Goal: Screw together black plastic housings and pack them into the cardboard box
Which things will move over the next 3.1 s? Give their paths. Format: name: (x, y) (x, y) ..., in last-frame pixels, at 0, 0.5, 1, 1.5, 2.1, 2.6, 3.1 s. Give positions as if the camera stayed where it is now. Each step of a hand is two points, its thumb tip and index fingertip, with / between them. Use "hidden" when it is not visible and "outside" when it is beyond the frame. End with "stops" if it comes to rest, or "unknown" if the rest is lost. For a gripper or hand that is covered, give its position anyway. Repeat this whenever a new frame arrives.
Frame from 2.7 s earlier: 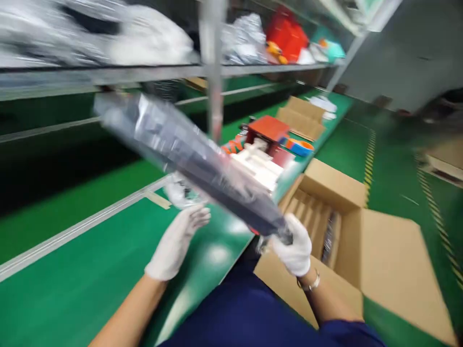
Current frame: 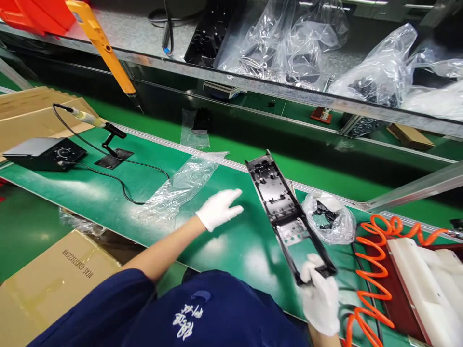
long black plastic housing: (287, 217) (330, 249) (391, 294) (312, 267) (311, 263) (315, 264) (302, 256)
long clear plastic bag: (179, 191) (244, 191) (268, 242) (281, 256) stops
left hand: (240, 209)/(239, 193) (258, 209)/(256, 208) (244, 182)/(239, 178) (250, 184)/(264, 186) (245, 194)/(261, 188) (252, 195)/(267, 190) (236, 186)/(256, 187)

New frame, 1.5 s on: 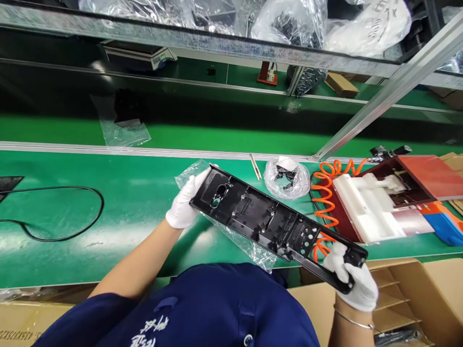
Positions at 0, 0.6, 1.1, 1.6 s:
long black plastic housing: (275, 227) (274, 224) (278, 224) (264, 222)
left hand: (191, 170)/(216, 166) (184, 184)/(211, 169) (192, 183)/(218, 170) (167, 179)/(205, 171)
right hand: (341, 257)/(336, 256) (351, 245)/(345, 257) (347, 244)/(348, 259) (347, 246)/(344, 260)

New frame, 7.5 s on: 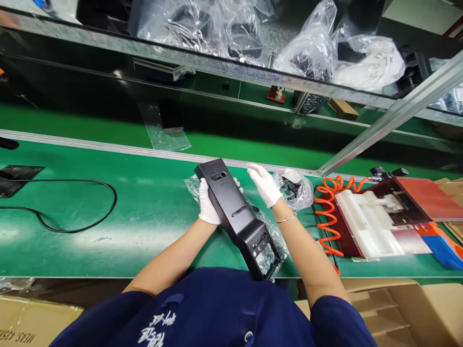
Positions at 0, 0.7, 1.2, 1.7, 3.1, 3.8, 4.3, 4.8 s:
long black plastic housing: (237, 216) (216, 206) (228, 214) (227, 214) (231, 216) (215, 209) (315, 230) (423, 323)
small black plastic insert: (241, 193) (252, 215) hidden hidden (211, 178) hidden hidden hidden
left hand: (202, 176)/(228, 176) (175, 174)/(204, 172) (193, 177)/(221, 174) (187, 180)/(215, 175) (195, 181)/(216, 175) (162, 177)/(202, 168) (255, 211)/(256, 207) (260, 215)/(258, 213)
right hand: (247, 171)/(243, 166) (251, 217)/(250, 216) (237, 172)/(237, 180) (226, 178)/(227, 183) (206, 175)/(211, 165) (250, 201)/(247, 193) (365, 288)/(356, 267) outside

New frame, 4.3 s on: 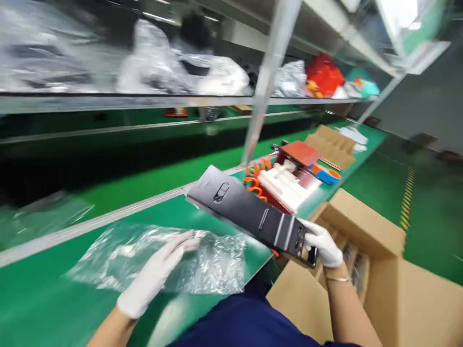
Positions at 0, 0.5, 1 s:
long black plastic housing: (257, 217) (337, 230) (335, 227)
left hand: (186, 244)/(193, 234) (200, 241)/(203, 237) (197, 244)/(199, 239)
right hand: (300, 237)/(293, 224) (376, 256)/(367, 250) (372, 244)/(364, 243)

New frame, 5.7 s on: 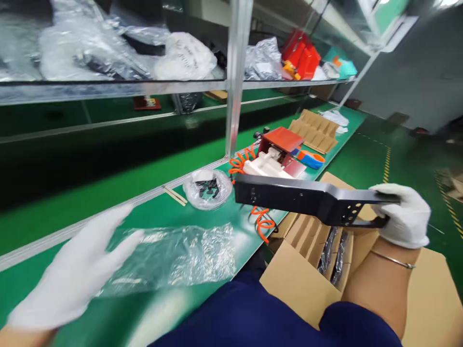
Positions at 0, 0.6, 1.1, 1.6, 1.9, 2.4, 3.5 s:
long black plastic housing: (311, 200) (151, 180) (108, 178) (145, 151) (145, 150) (88, 174) (199, 145)
right hand: (369, 200)/(373, 191) (195, 210)/(198, 181) (171, 219)/(172, 202) (182, 208)/(194, 183) (181, 207)/(195, 183) (175, 210)/(177, 203) (215, 188)/(213, 189)

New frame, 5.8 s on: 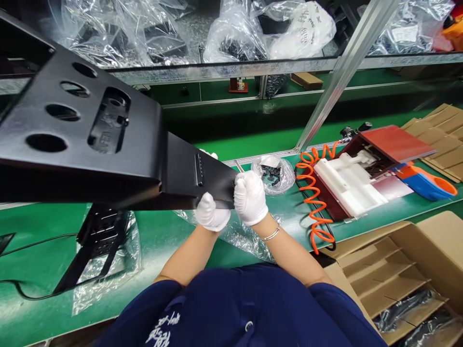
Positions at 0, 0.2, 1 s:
long black plastic housing: (166, 166) (153, 155) (201, 162)
right hand: (235, 180)/(231, 183) (271, 168)/(259, 169) (242, 233)/(236, 210)

